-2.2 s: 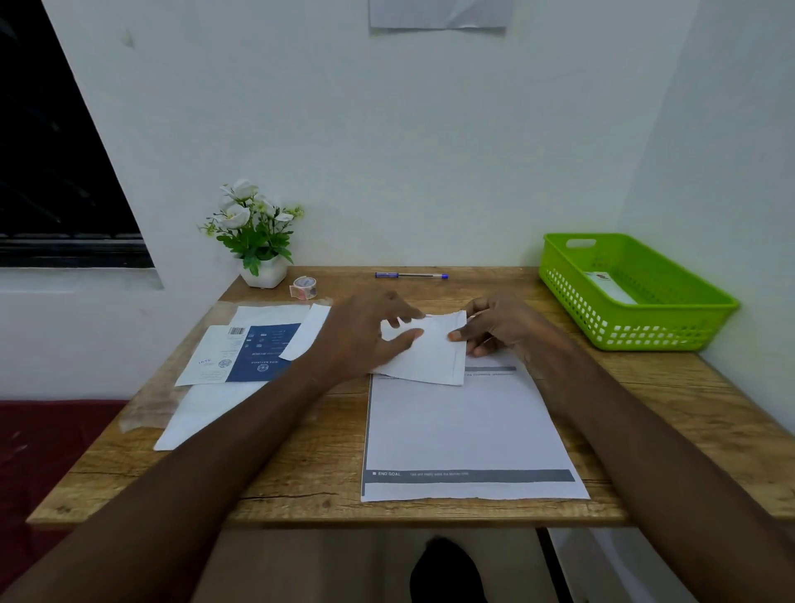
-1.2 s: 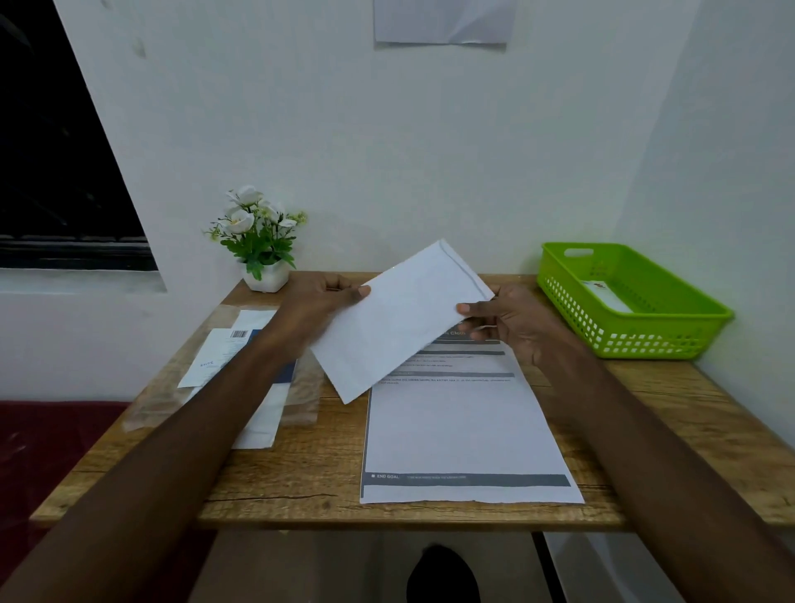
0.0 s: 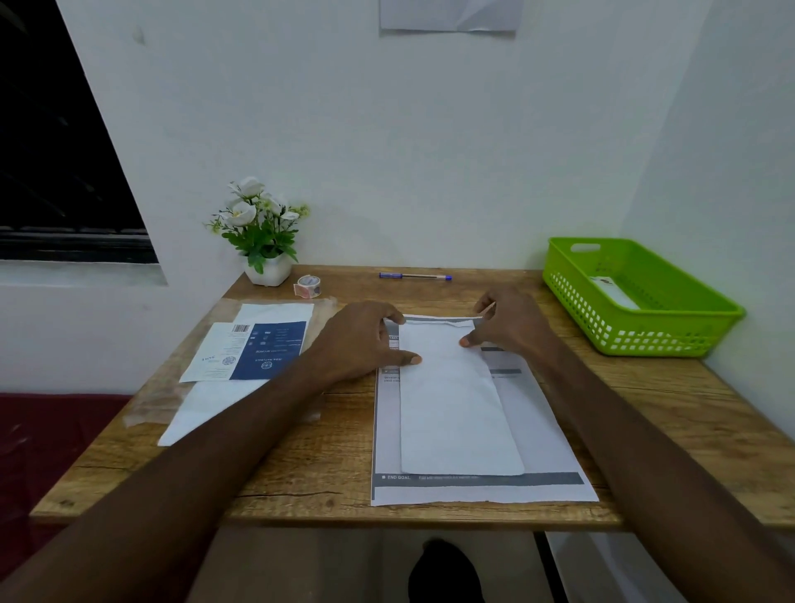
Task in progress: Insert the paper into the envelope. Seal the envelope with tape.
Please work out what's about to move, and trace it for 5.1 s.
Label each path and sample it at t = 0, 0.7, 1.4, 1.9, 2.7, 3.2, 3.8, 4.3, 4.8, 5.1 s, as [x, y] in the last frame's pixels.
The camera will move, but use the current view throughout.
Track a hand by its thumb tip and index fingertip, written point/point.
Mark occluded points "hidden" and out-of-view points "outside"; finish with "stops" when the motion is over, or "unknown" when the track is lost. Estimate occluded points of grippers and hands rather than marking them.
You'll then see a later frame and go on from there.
small patterned tape roll: [307, 287] [307, 287] [307, 287] [308, 286] [309, 283] [323, 293] [331, 294] [330, 288] [334, 289] [339, 294]
left hand: [420, 353]/[402, 320] [423, 351]/[415, 325] [402, 326]/[389, 315] [313, 295]/[319, 275] [289, 278]/[288, 273] [317, 301]/[328, 283] [336, 306]/[330, 299] [336, 293]/[323, 298] [345, 299]/[326, 304] [352, 304]/[328, 310]
right hand: [461, 344]/[479, 315] [430, 347]/[447, 316] [412, 335]/[435, 326] [357, 305]/[353, 294] [312, 292]/[320, 293] [325, 315]/[336, 297] [335, 313]/[336, 287] [343, 293]/[345, 286] [349, 291]/[352, 289] [356, 292]/[357, 288]

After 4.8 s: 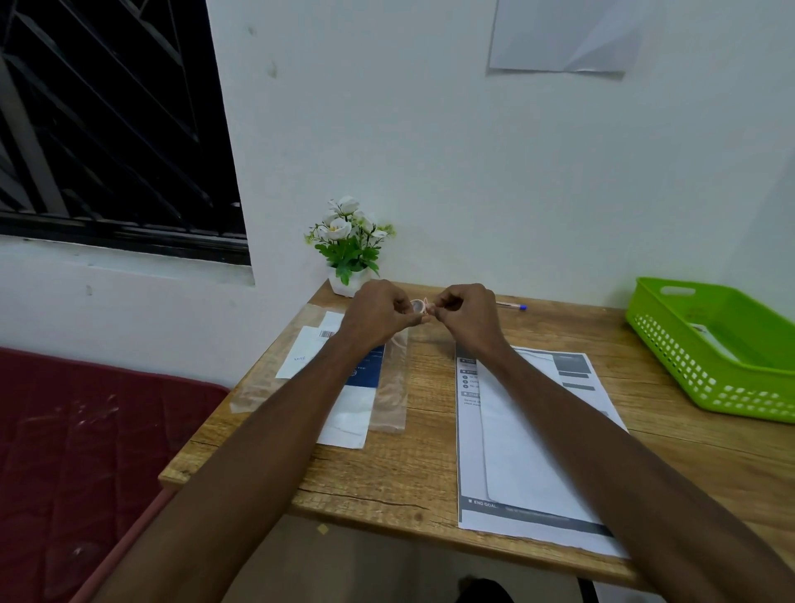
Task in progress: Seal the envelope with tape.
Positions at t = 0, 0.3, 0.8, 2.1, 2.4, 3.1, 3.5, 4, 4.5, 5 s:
small patterned tape roll: [419, 307] [423, 312] [428, 317] [398, 308] [403, 306] stops
small pink piece of tape: hidden hidden [442, 307] [439, 317] [439, 317] [476, 286] [531, 282] [552, 335] [550, 345] [550, 347]
left hand: [427, 318]/[408, 320] [434, 323]/[410, 327] [436, 329]/[415, 328] [389, 312]/[396, 299] [390, 316]/[399, 307] [428, 315]/[441, 305] [491, 359]/[497, 335] [492, 362]/[508, 360] [493, 376]/[524, 352] [492, 377]/[534, 356]
right hand: [431, 311]/[433, 308] [437, 312]/[438, 308] [448, 311]/[450, 310] [439, 322]/[449, 328] [437, 319]/[443, 324] [475, 293]/[477, 292] [531, 286]/[532, 286] [549, 338]/[553, 338] [555, 343]/[552, 346] [552, 351]/[548, 347]

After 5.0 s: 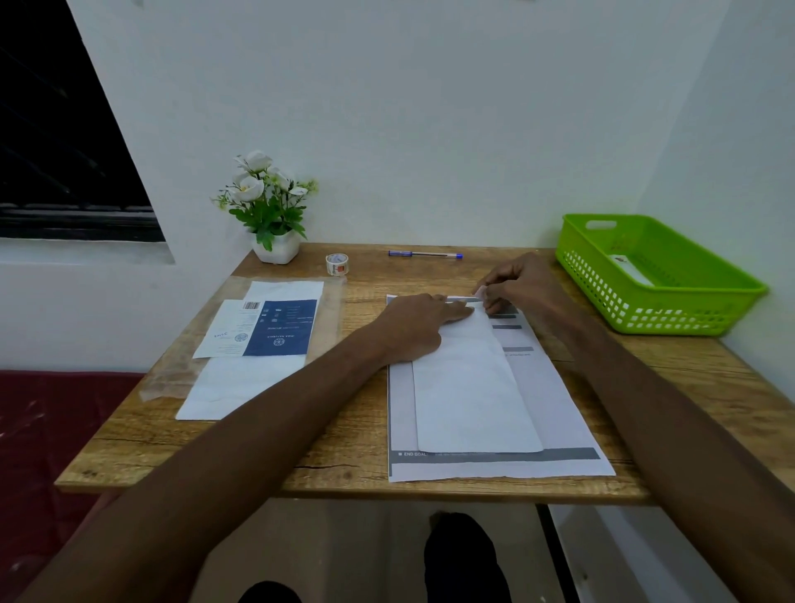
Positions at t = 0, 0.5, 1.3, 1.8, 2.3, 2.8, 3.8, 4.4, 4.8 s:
small pink piece of tape: [481, 292] [476, 296] [474, 301] [471, 299] [473, 302] [475, 305] [480, 310] stops
left hand: [427, 328]/[467, 303] [427, 329]/[466, 301] [426, 328]/[466, 302] [428, 332]/[457, 297] [428, 335]/[459, 302] [431, 335]/[460, 304] [427, 330]/[464, 303] [425, 318]/[466, 307] [424, 289]/[420, 282]
right hand: [483, 295]/[480, 292] [475, 298]/[477, 297] [473, 303]/[471, 303] [472, 304]/[472, 306] [476, 306]/[472, 303] [480, 313]/[477, 305] [498, 314]/[482, 310] [504, 315]/[486, 312] [478, 317]/[484, 305]

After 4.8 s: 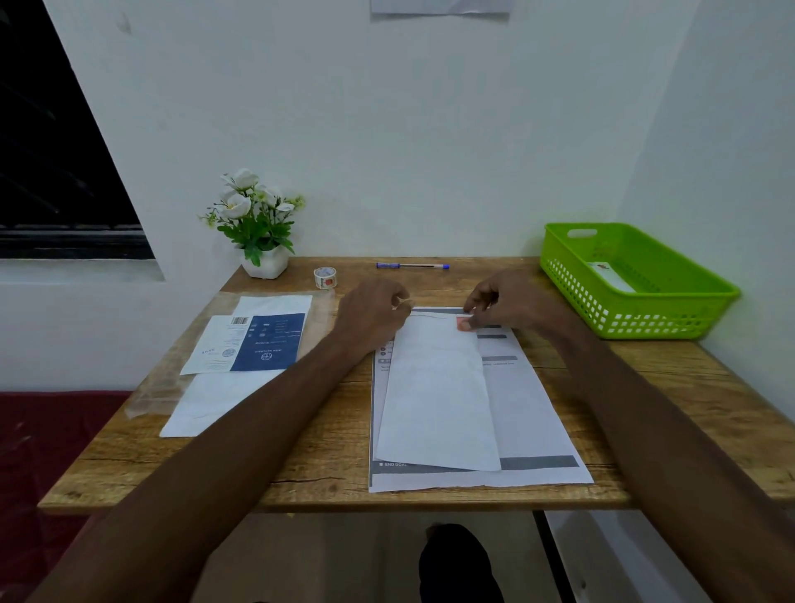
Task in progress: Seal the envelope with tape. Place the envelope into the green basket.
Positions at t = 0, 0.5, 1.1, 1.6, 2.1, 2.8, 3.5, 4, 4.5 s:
white envelope: [439, 383] [438, 390] [461, 363] [464, 351] [537, 322] [626, 260] [632, 256] [625, 273] [616, 279]
small pink piece of tape: [463, 323] [466, 324] [455, 284] [455, 274] [521, 229] [614, 205] [628, 218] [608, 246] [610, 256]
left hand: [410, 300]/[406, 293] [425, 322]/[413, 315] [414, 293]/[404, 288] [406, 286]/[401, 287] [466, 255]/[460, 268] [569, 249]/[558, 240] [605, 265]/[597, 258] [597, 271]/[597, 269] [595, 287]/[589, 284]
right hand: [463, 326]/[469, 315] [468, 340]/[468, 313] [461, 320]/[458, 307] [518, 376]/[512, 357] [595, 346]/[590, 330] [672, 268]/[682, 262] [685, 273]/[688, 259] [669, 280]/[665, 269] [630, 282]/[633, 264]

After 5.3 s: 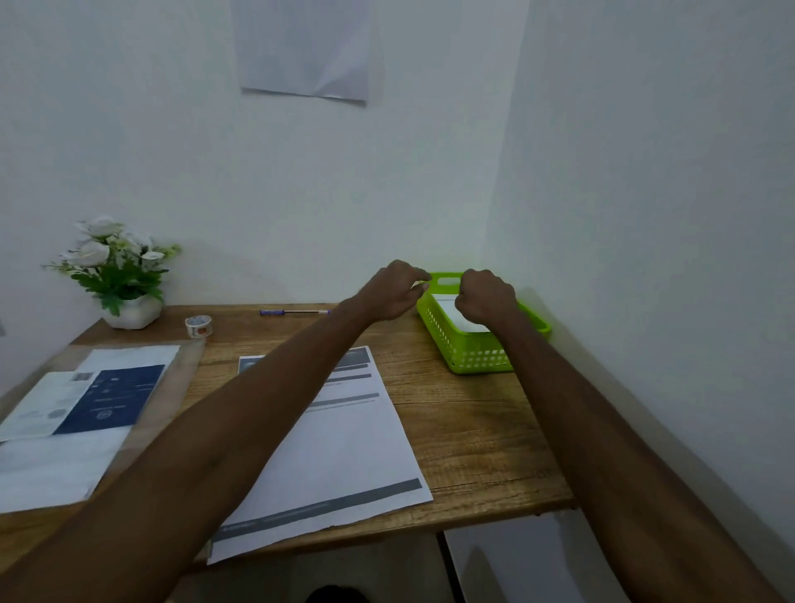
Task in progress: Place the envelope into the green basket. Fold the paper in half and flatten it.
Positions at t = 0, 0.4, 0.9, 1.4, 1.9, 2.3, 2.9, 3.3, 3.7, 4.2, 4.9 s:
printed paper sheet: [329, 435] [329, 435] [329, 435] [339, 430] [338, 428] [337, 426] [320, 409] [318, 408] [320, 419] [325, 426] [326, 429]
left hand: [422, 286]/[425, 282] [347, 296]/[353, 289] [256, 341]/[259, 339] [282, 354]/[250, 343] [265, 373]/[252, 351] [246, 361]/[244, 350] [236, 343]/[233, 336] [243, 350]/[242, 340] [257, 377]/[262, 366] [280, 386]/[280, 364] [289, 395]/[285, 368]
right hand: [467, 297]/[468, 291] [372, 288]/[372, 285] [330, 347]/[324, 348] [327, 362]/[345, 347] [340, 379]/[348, 355] [350, 373]/[357, 348] [364, 354]/[361, 337] [357, 348]/[367, 340] [336, 352]/[345, 357] [334, 379]/[332, 371] [341, 374]/[338, 370]

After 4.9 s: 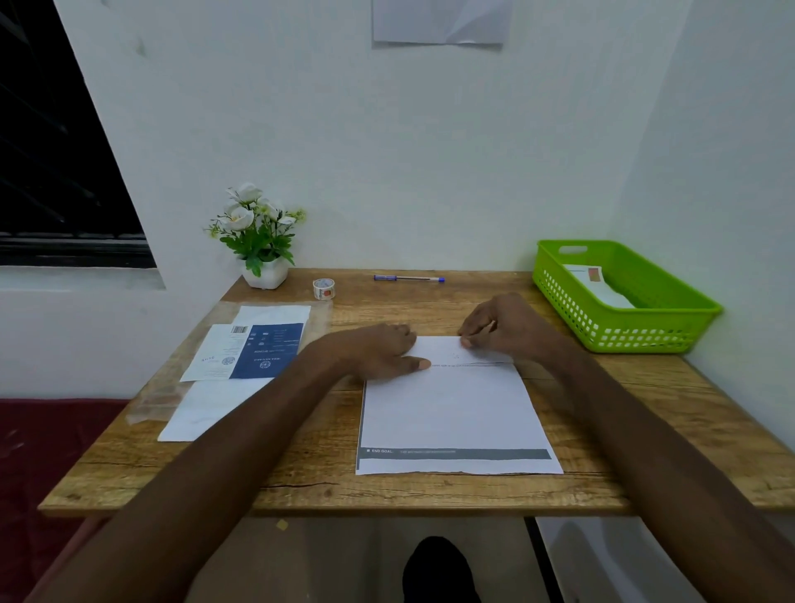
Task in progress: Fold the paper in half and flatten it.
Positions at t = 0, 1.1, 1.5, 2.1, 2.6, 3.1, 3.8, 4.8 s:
printed paper sheet: [450, 397] [444, 404] [450, 389] [438, 364] [438, 370] [436, 376] stops
left hand: [422, 361]/[410, 334] [399, 361]/[389, 333] [394, 351]/[384, 319] [392, 331]/[401, 315] [403, 337]/[417, 326] [427, 369]/[420, 347] [419, 368]/[413, 336] [387, 370]/[386, 335]
right hand: [468, 343]/[465, 339] [482, 373]/[483, 343] [471, 360]/[466, 326] [474, 330]/[474, 317] [471, 341]/[458, 332] [443, 367]/[445, 347] [455, 355]/[456, 342] [470, 367]/[464, 337]

